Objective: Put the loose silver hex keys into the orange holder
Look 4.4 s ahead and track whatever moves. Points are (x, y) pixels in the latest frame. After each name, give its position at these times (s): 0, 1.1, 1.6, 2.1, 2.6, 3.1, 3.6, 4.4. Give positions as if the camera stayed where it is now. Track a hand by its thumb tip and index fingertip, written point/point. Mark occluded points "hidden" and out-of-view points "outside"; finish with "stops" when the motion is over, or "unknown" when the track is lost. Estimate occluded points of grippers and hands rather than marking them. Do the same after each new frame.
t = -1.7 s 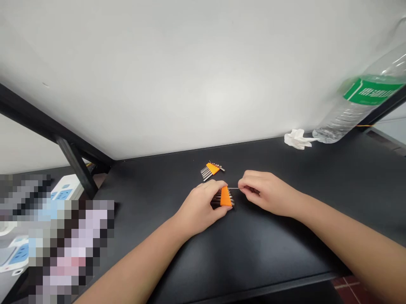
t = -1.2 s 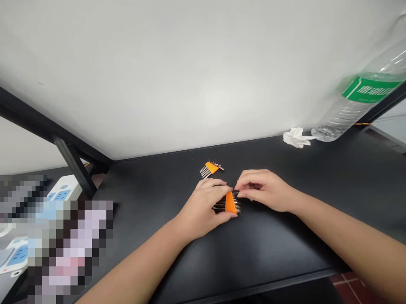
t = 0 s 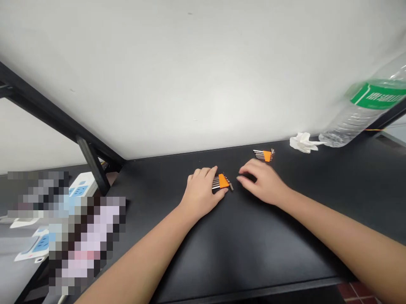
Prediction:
large silver hex key: hidden (236, 184) (234, 198) stops
silver hex key: hidden hidden hidden hidden hidden (238, 176) (236, 195) (239, 196)
silver hex key: hidden hidden hidden hidden hidden hidden (226, 175) (238, 184)
left hand: (225, 188)/(221, 172) (223, 189)/(217, 179) (220, 186)/(217, 177) (219, 178)/(219, 167) (231, 190)/(229, 171) (226, 186)/(224, 170) (222, 185)/(220, 168) (223, 189)/(224, 172)
right hand: (243, 176)/(242, 175) (249, 184)/(244, 185) (238, 192)/(238, 193) (234, 186)/(233, 181) (236, 185)/(227, 182) (249, 178)/(243, 174) (244, 201)/(245, 199) (250, 186)/(250, 187)

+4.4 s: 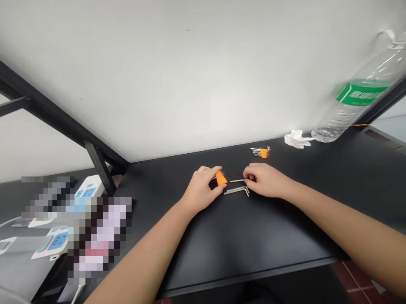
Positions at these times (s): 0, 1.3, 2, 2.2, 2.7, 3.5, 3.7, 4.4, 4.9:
orange hex key holder: (221, 178) (220, 178) (221, 180) (223, 179) (227, 183) (231, 186) (231, 186) (224, 183) (225, 181)
thin silver hex key: hidden hidden (242, 176) (244, 182) hidden hidden hidden (239, 187) (239, 187)
thin silver hex key: hidden hidden hidden hidden hidden hidden (235, 179) (242, 183) (242, 184)
left hand: (224, 185)/(224, 169) (224, 186)/(219, 165) (225, 187)/(223, 173) (225, 188)/(223, 173) (228, 191)/(227, 175) (231, 193)/(231, 181) (232, 194)/(232, 181) (226, 190)/(225, 176) (227, 189)/(225, 176)

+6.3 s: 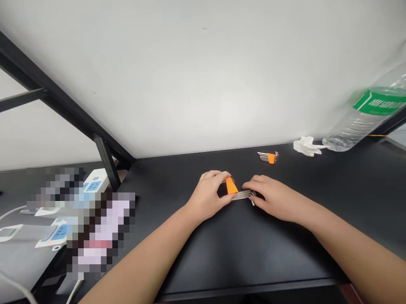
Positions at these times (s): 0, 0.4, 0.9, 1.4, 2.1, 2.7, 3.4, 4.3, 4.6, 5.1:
orange hex key holder: (231, 186) (235, 189) (234, 188) (229, 184) (229, 184) (237, 190) (229, 183) (223, 177) (225, 177) (229, 180)
large silver hex key: (242, 198) (242, 198) (242, 198) (242, 198) (242, 198) (242, 198) (242, 198) (246, 194) (246, 176) (243, 184)
small silver hex key: hidden (238, 180) (240, 180) (248, 186) (249, 190) hidden hidden hidden hidden hidden
tiny silver hex key: hidden hidden hidden hidden hidden (239, 180) (248, 192) hidden hidden hidden
left hand: (233, 195)/(232, 179) (237, 198)/(236, 182) (235, 196)/(236, 182) (231, 192)/(231, 178) (232, 193)/(231, 177) (238, 198)/(238, 183) (231, 191)/(229, 176) (226, 185)/(225, 169) (229, 186)/(226, 169) (234, 191)/(231, 173)
right hand: (253, 195)/(242, 191) (241, 187)/(240, 184) (248, 185)/(246, 182) (258, 187)/(254, 190) (256, 186)/(248, 187) (246, 184)/(242, 181) (252, 200)/(251, 197) (259, 191)/(258, 194) (258, 177)/(253, 181) (247, 186)/(244, 187)

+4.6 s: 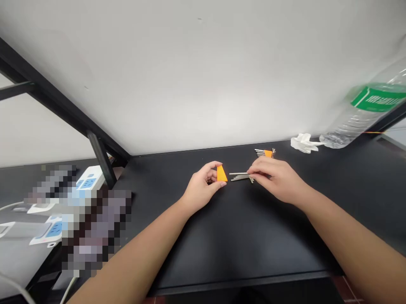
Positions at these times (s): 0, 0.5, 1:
orange hex key holder: (221, 174) (226, 177) (227, 181)
large silver hex key: (241, 173) (239, 181) (226, 188)
left hand: (225, 183)/(222, 166) (230, 188)/(228, 170) (230, 189)/(231, 173)
right hand: (254, 174)/(249, 178) (243, 183)/(240, 184) (232, 189)/(232, 191)

